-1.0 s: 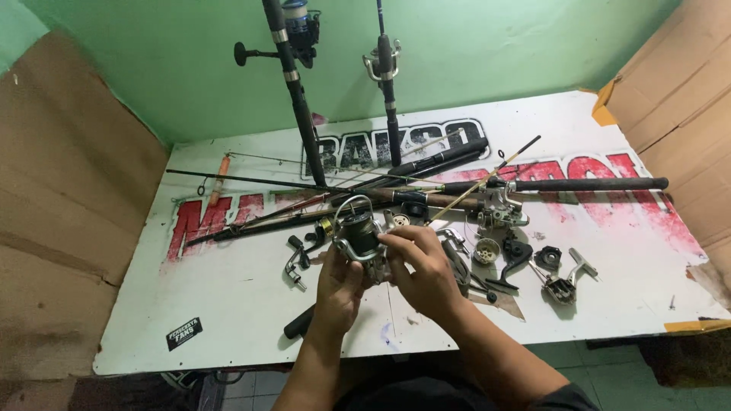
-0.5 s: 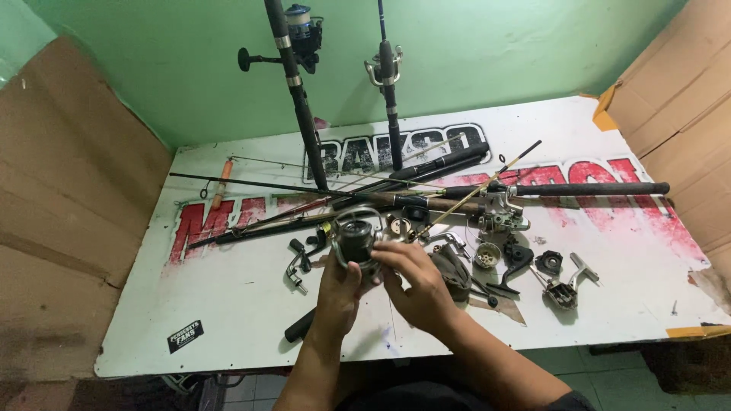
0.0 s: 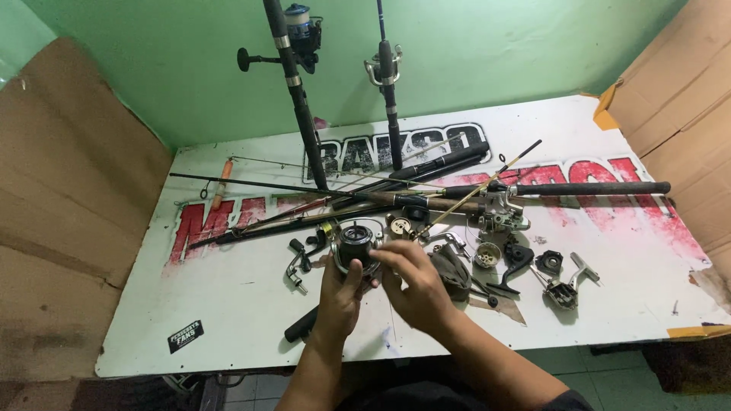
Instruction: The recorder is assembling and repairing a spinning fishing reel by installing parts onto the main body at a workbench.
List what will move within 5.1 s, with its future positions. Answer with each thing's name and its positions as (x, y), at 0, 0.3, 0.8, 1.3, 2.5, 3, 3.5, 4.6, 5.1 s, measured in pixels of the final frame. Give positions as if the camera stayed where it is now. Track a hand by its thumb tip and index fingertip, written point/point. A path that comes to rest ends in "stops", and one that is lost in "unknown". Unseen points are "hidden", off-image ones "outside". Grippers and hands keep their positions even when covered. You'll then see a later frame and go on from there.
silver spinning reel with black spool: (358, 248) (357, 248) (356, 246) (355, 246) (338, 242) (350, 249) (350, 247) (354, 253) (357, 259)
left hand: (355, 259)/(356, 242) (357, 259)/(355, 241) (357, 259)/(352, 241) (356, 259)/(352, 241) (346, 244)/(335, 225) (365, 264)/(344, 239) (368, 264)/(343, 239) (370, 268)/(361, 249) (371, 275)/(357, 252)
right hand: (385, 263)/(371, 253) (382, 267)/(371, 255) (389, 266)/(376, 248) (390, 262)/(376, 245) (411, 251)/(413, 237) (401, 259)/(390, 246) (405, 263)/(392, 247) (406, 271)/(403, 259) (406, 276)/(393, 261)

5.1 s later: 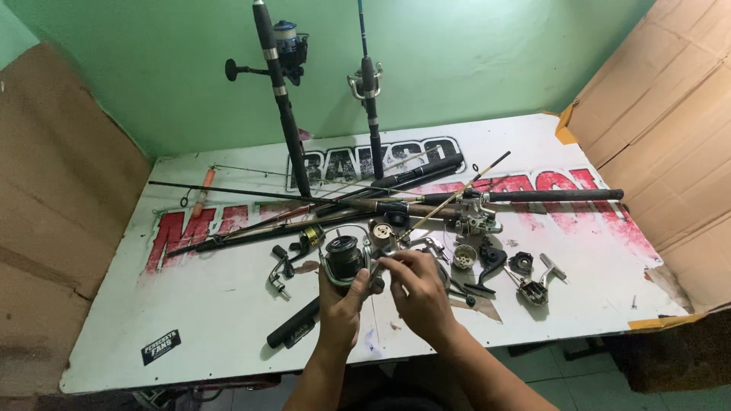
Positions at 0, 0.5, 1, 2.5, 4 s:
right hand: (396, 276)/(383, 261) (392, 276)/(382, 256) (388, 276)/(382, 255) (382, 283)/(375, 260) (385, 276)/(382, 252)

